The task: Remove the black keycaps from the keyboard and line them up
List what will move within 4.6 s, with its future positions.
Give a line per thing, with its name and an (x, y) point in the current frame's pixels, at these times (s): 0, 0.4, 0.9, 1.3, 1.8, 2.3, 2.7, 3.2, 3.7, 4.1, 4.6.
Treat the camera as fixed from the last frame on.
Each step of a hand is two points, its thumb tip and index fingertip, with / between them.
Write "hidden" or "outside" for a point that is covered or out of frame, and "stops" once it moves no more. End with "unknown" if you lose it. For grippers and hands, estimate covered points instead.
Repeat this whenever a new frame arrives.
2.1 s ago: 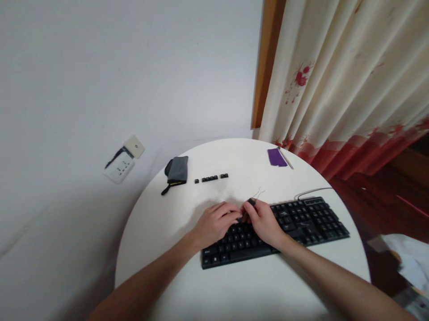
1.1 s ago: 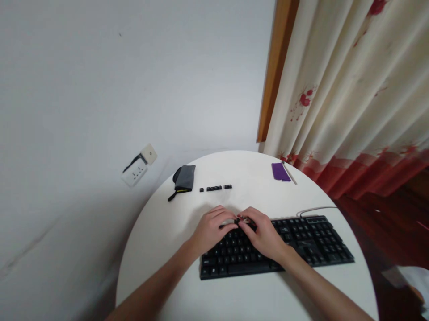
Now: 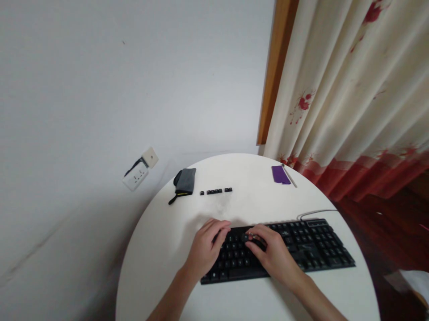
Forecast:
wire keycap puller with black handle: (256, 239) (264, 230) (253, 192) (244, 188) (240, 188) (240, 188) (240, 188) (240, 188) (241, 188) (257, 178) (286, 199)
black keycap: (247, 237) (253, 227) (246, 194) (239, 192) (235, 191) stops
left hand: (226, 230)/(232, 227) (213, 223)/(219, 221) (202, 215)/(208, 216) (201, 213)/(207, 218) (204, 216)/(209, 223) (205, 217)/(210, 225) (206, 218)/(210, 227) (206, 218)/(210, 227) (206, 217)/(211, 226) (206, 218)/(211, 226) (255, 287)/(253, 230)
right hand: (248, 244)/(246, 241) (256, 232)/(254, 230) (250, 197)/(248, 194) (243, 194)/(240, 192) (239, 193)/(237, 192) (238, 193)/(237, 191) (237, 193)/(237, 191) (238, 193)/(237, 191) (238, 194)/(237, 188) (253, 179)/(248, 178) (279, 197)/(271, 193)

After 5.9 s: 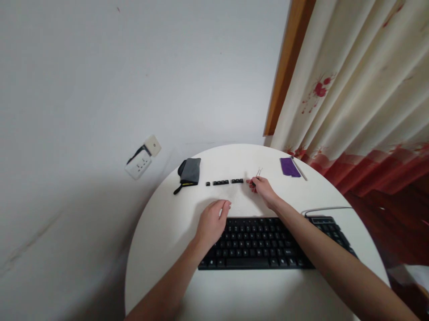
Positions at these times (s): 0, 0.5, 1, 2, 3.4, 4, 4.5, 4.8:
wire keycap puller with black handle: (257, 177) (254, 176) (256, 176) (269, 211) stops
left hand: (228, 203)/(232, 207) (227, 203)/(232, 207) (227, 202)/(232, 205) (229, 204)/(234, 207) (250, 232)/(250, 221) (248, 227)/(252, 223) (248, 229)/(254, 226) (250, 230)/(256, 227)
right hand: (251, 177)/(249, 182) (248, 177)/(247, 182) (250, 176)/(249, 181) (262, 213)/(261, 220) (262, 215)/(257, 222) stops

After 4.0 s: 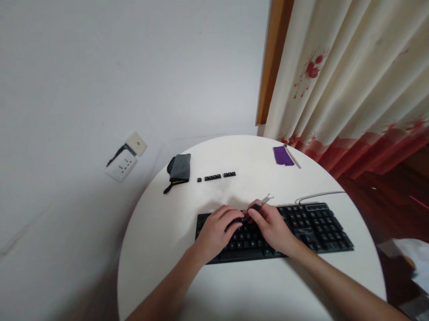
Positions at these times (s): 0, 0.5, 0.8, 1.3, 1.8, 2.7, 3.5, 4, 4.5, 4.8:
wire keycap puller with black handle: (258, 207) (258, 207) (258, 206) (260, 205) (255, 217) (266, 179) (244, 168) stops
black keycap: hidden hidden hidden (242, 216) (241, 217) (252, 181) (238, 173) stops
left hand: (240, 222)/(244, 218) (240, 224)/(246, 220) (242, 225)/(248, 222) (239, 220)/(242, 218) (238, 218)/(241, 214) (232, 213)/(231, 207) (221, 207)/(229, 204) (222, 207)/(230, 207) (225, 208)/(231, 210) (225, 209)/(232, 212)
right hand: (249, 209)/(247, 216) (249, 210)/(247, 217) (250, 209)/(248, 219) (253, 206)/(249, 210) (245, 221)/(244, 222) (253, 185)/(253, 183) (241, 175)/(240, 173) stops

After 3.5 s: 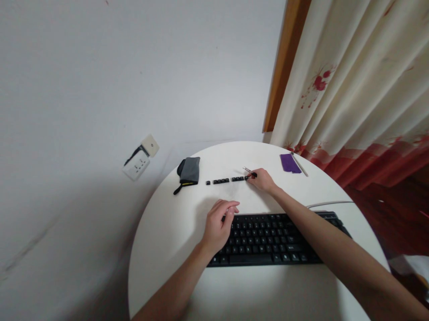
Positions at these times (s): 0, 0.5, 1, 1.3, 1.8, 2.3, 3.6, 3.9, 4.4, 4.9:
wire keycap puller with black handle: (252, 173) (251, 174) (251, 174) (252, 173) (251, 172) (251, 173) (283, 203) (281, 208) (279, 201) (281, 198)
left hand: (232, 209)/(240, 206) (234, 209)/(240, 209) (236, 211)/(242, 213) stops
right hand: (249, 180)/(247, 178) (248, 180)/(247, 178) (248, 181)/(246, 178) (248, 180)/(248, 176) (248, 181)/(249, 177) (248, 181)/(249, 178) (275, 204)/(273, 208) (271, 208)/(271, 215) (272, 203)/(272, 212) (274, 199)/(271, 208)

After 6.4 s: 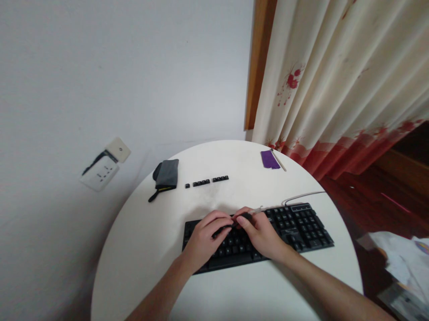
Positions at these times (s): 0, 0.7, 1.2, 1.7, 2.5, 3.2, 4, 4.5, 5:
wire keycap puller with black handle: (249, 215) (247, 216) (248, 214) (250, 214) (242, 227) (244, 224) (247, 222) (250, 171) (239, 172)
black keycap: hidden hidden hidden (233, 219) (231, 226) (231, 222) (234, 221) (240, 175) (232, 177)
left hand: (228, 227)/(234, 225) (231, 230)/(237, 225) (233, 232)/(237, 230) (229, 228)/(231, 222) (231, 229)/(233, 222) (227, 225)/(232, 219) (226, 225)/(231, 220) (221, 222)/(229, 221) (220, 221)/(227, 221)
right hand: (237, 217)/(231, 220) (237, 217)/(230, 222) (238, 215)/(234, 225) (242, 214)/(236, 221) (235, 230)/(230, 229) (236, 229)/(232, 225) (236, 226)/(232, 221) (241, 178)/(240, 175) (235, 179)/(234, 177)

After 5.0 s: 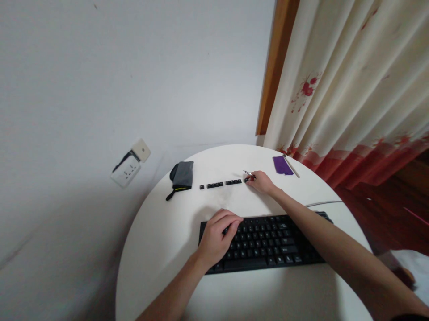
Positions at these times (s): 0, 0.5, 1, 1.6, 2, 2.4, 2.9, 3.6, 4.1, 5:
wire keycap puller with black handle: (251, 176) (252, 176) (252, 176) (252, 176) (262, 168) (264, 171) (250, 175) (251, 175) (269, 167) (278, 208)
right hand: (248, 183)/(247, 180) (248, 183)/(247, 180) (248, 183)/(246, 181) (248, 183)/(247, 181) (255, 171)/(254, 171) (257, 177)/(256, 174) (248, 183)/(247, 180) (248, 183)/(247, 181) (264, 168)/(258, 172) (271, 213)/(271, 218)

